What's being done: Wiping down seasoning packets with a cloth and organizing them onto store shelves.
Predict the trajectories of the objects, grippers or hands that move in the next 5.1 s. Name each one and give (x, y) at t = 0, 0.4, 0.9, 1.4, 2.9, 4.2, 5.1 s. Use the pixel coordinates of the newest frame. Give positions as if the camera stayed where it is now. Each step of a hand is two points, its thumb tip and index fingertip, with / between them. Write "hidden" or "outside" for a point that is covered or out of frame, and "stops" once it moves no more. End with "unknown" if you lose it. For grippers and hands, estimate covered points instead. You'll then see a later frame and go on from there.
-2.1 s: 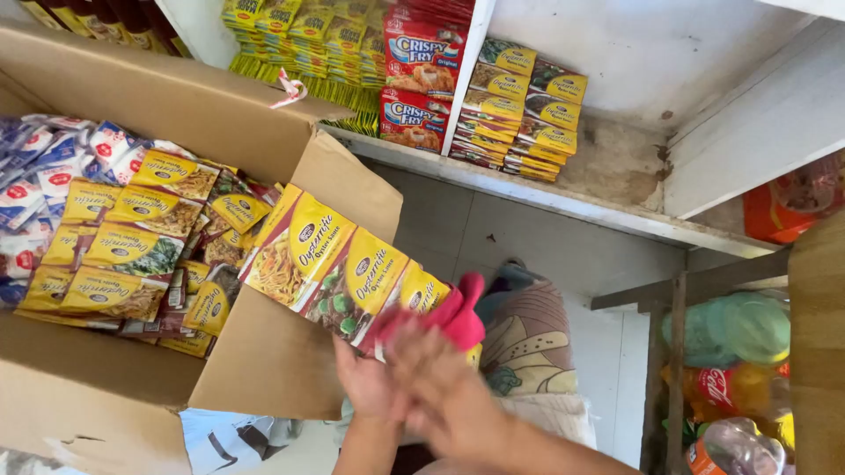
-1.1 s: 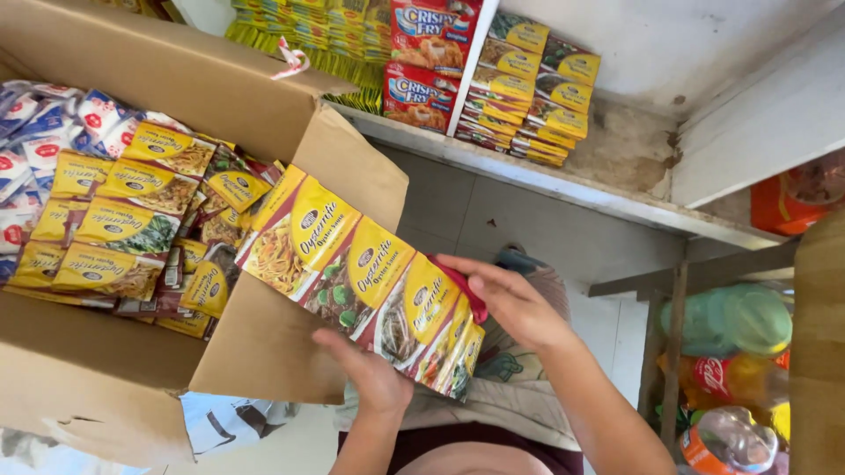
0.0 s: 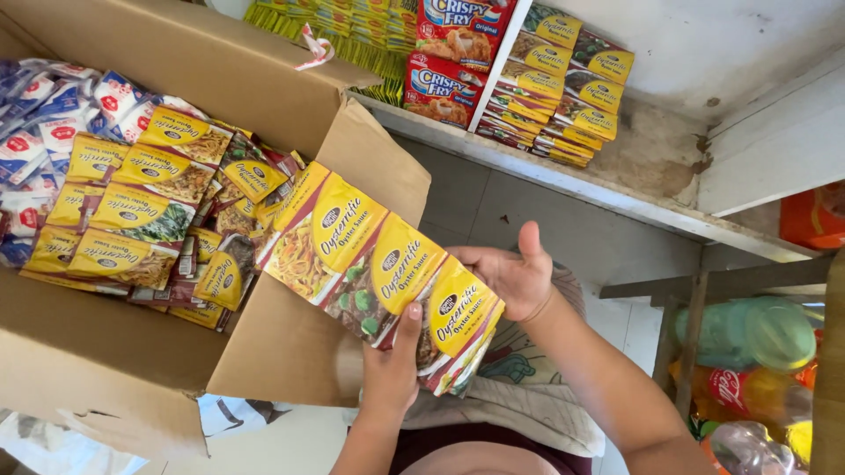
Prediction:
strip of yellow oyster sauce sachets: (385, 277) (385, 275) (383, 276) (387, 271) (395, 258) (398, 258) (386, 268)
red cloth: (479, 285) (461, 255) (461, 255) (461, 255) (461, 255) hidden (526, 394)
left hand: (415, 310)/(411, 290) (412, 305)/(406, 281) (405, 305)/(425, 282) (450, 330)/(439, 284) (420, 307)/(437, 290) (463, 321)/(448, 279) (296, 292)/(348, 234)
right hand: (538, 223)/(434, 258) (525, 239)/(467, 241) (472, 274)/(454, 262) (471, 299)/(475, 275) (478, 284)/(489, 260) (472, 351)/(427, 344) (585, 394)/(579, 379)

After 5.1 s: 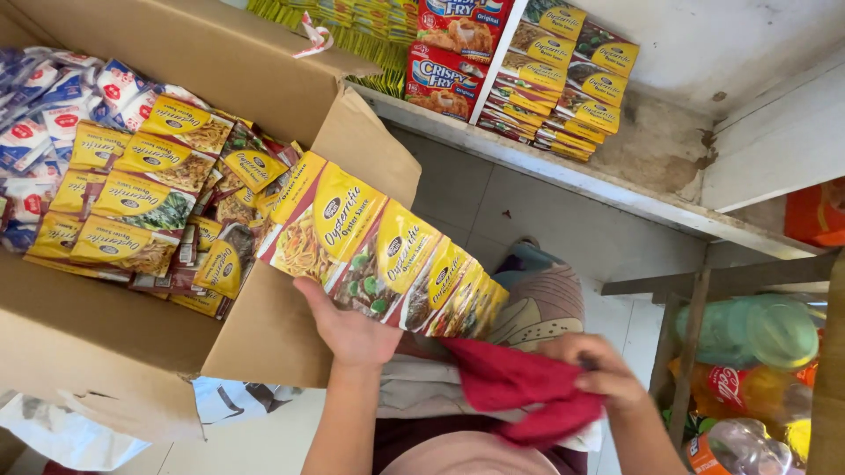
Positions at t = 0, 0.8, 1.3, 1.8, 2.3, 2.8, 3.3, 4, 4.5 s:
strip of yellow oyster sauce sachets: (385, 257) (340, 252) (354, 258) (360, 268) (361, 268) (361, 273) (351, 284) (336, 282) (339, 284)
red cloth: (526, 387) (444, 288) (451, 295) (442, 321) (448, 305) (428, 303) (401, 283) (445, 279) (395, 303)
left hand: (295, 279)/(349, 223) (295, 306)/(333, 256) (318, 314)/(367, 258) (377, 302)/(410, 269) (353, 287)/(381, 259) (356, 283)/(402, 247) (372, 298)/(405, 260) (352, 298)/(383, 263) (353, 297)/(388, 262)
right hand: (584, 387)/(579, 373) (406, 326)/(394, 312) (428, 303)/(414, 292) (429, 280)/(430, 266) (394, 354)/(378, 346) (417, 347)/(401, 327) (406, 269)/(395, 252) (360, 284)/(346, 260) (367, 267)/(367, 243)

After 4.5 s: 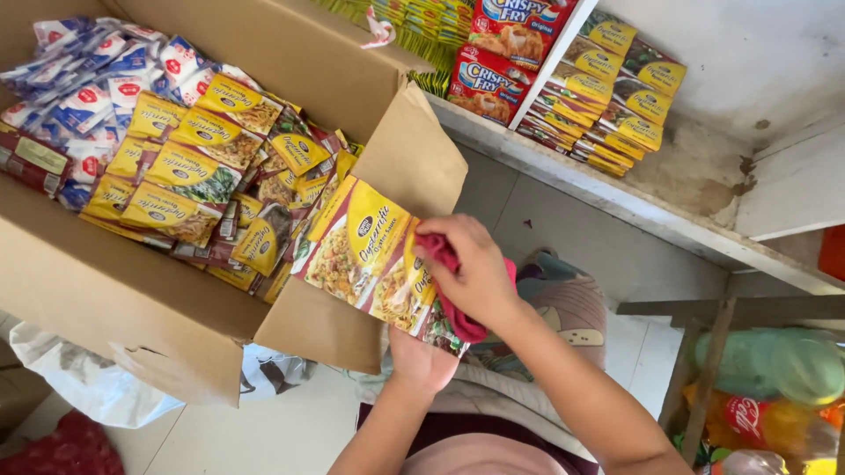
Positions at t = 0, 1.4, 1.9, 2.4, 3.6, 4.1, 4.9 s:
strip of yellow oyster sauce sachets: (385, 270) (369, 272) (365, 272) (371, 272) (390, 289) (361, 285) (372, 289)
red cloth: (456, 290) (411, 253) (465, 290) (474, 308) (490, 295) (487, 255) (442, 279)
left hand: (398, 284)/(434, 254) (360, 270)/(402, 222) (359, 277)/(384, 224) (376, 269)/(403, 230) (349, 279)/(421, 220) (377, 281)/(412, 239) (387, 285)/(419, 244)
right hand: (420, 255)/(423, 231) (411, 270)/(402, 221) (404, 326)/(397, 288) (406, 349)/(394, 312) (471, 301)/(477, 260) (418, 278)/(404, 238) (444, 284)/(449, 269)

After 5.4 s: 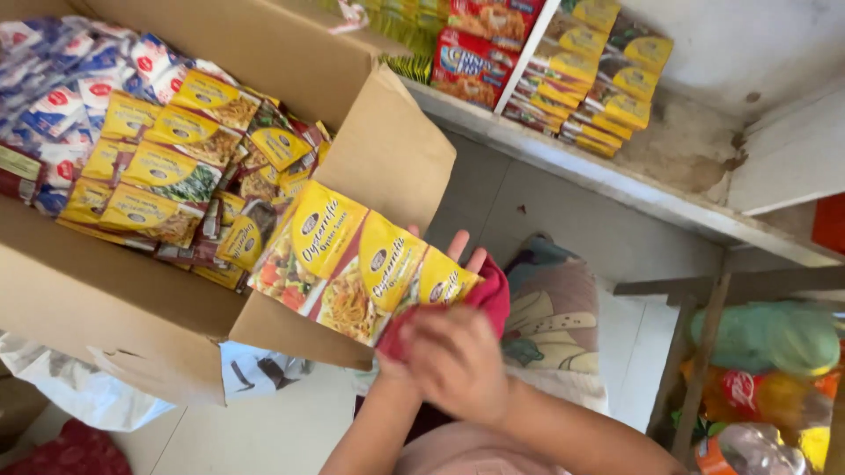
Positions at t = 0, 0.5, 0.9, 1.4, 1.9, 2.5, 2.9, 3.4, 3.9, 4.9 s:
strip of yellow oyster sauce sachets: (366, 277) (374, 273) (381, 271) (385, 266) (395, 262) (403, 268) (411, 273) (427, 287) (462, 307) (446, 290)
red cloth: (478, 301) (495, 309) (493, 322) (488, 303) (522, 300) (513, 298) (529, 311) (527, 282) (508, 351) (510, 283)
left hand: (375, 269)/(414, 228) (392, 259)/(422, 226) (392, 259)/(427, 223) (387, 275)/(435, 226) (424, 264)/(456, 242) (400, 261)/(463, 230) (429, 270)/(480, 243) (466, 295)/(494, 254) (434, 281)/(508, 269) (426, 304)/(461, 264)
right hand: (425, 335)/(424, 326) (417, 365)/(413, 343) (427, 368)/(424, 347) (436, 345)/(439, 330) (509, 300)/(516, 278) (491, 320)/(497, 304) (438, 368)/(445, 354) (484, 320)/(494, 313) (505, 351)/(515, 338) (510, 272)/(524, 276)

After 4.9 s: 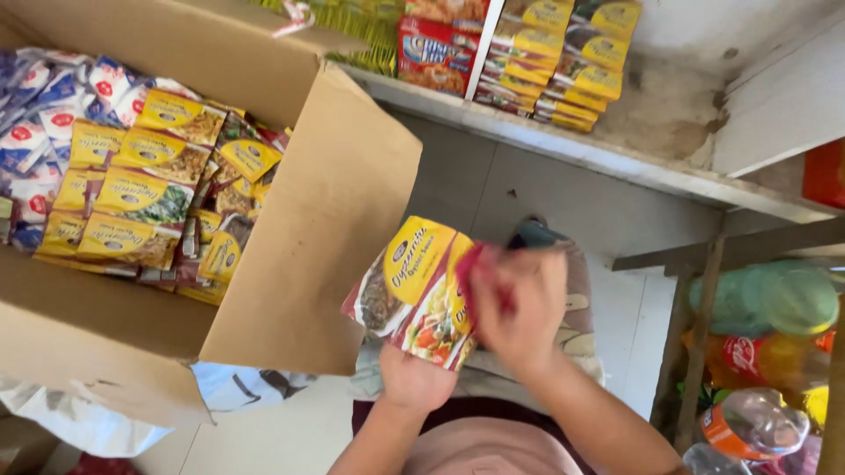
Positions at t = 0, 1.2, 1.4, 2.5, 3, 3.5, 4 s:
strip of yellow oyster sauce sachets: (420, 293) (417, 291) (427, 273) (435, 286) (430, 272) (446, 298) (479, 311)
red cloth: (478, 280) (478, 266) (505, 292) (519, 279) (514, 255) (486, 274) (533, 264)
left hand: (400, 308)/(434, 265) (413, 319)/(442, 280) (401, 320)/(435, 291) (442, 329)/(449, 283) (443, 352)/(444, 361) (393, 299)/(461, 254) (424, 317)/(485, 259)
right hand: (478, 269)/(489, 272) (485, 251)/(496, 252) (420, 342)/(418, 339) (502, 273)/(518, 247) (447, 299)/(456, 289) (463, 283)/(479, 281) (506, 261)/(526, 257)

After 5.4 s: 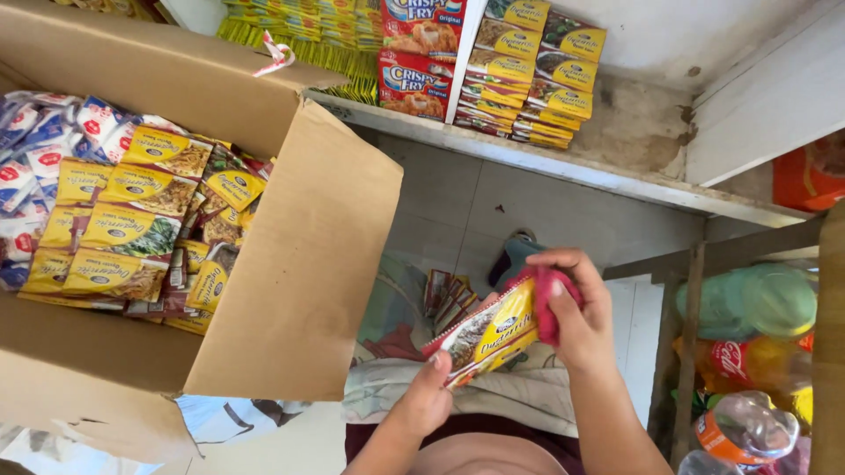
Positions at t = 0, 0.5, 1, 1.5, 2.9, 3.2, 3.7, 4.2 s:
strip of yellow oyster sauce sachets: (488, 330) (474, 294) (456, 418) (461, 379) (456, 366) (451, 374) (443, 367) (431, 362)
red cloth: (553, 301) (556, 311) (462, 370) (476, 310) (494, 336) (489, 317) (482, 318) (467, 338)
left hand: (441, 350)/(495, 303) (419, 313)/(390, 267) (433, 350)/(475, 280) (437, 345)/(465, 300) (435, 329)/(475, 277) (438, 315)/(477, 277) (435, 309)/(476, 274) (425, 310)/(465, 263)
right hand: (546, 285)/(538, 267) (529, 298)/(543, 288) (466, 353)/(476, 344) (461, 295)/(475, 298) (462, 372)/(484, 384) (471, 304)/(491, 321) (465, 296)/(485, 307) (438, 335)/(463, 345)

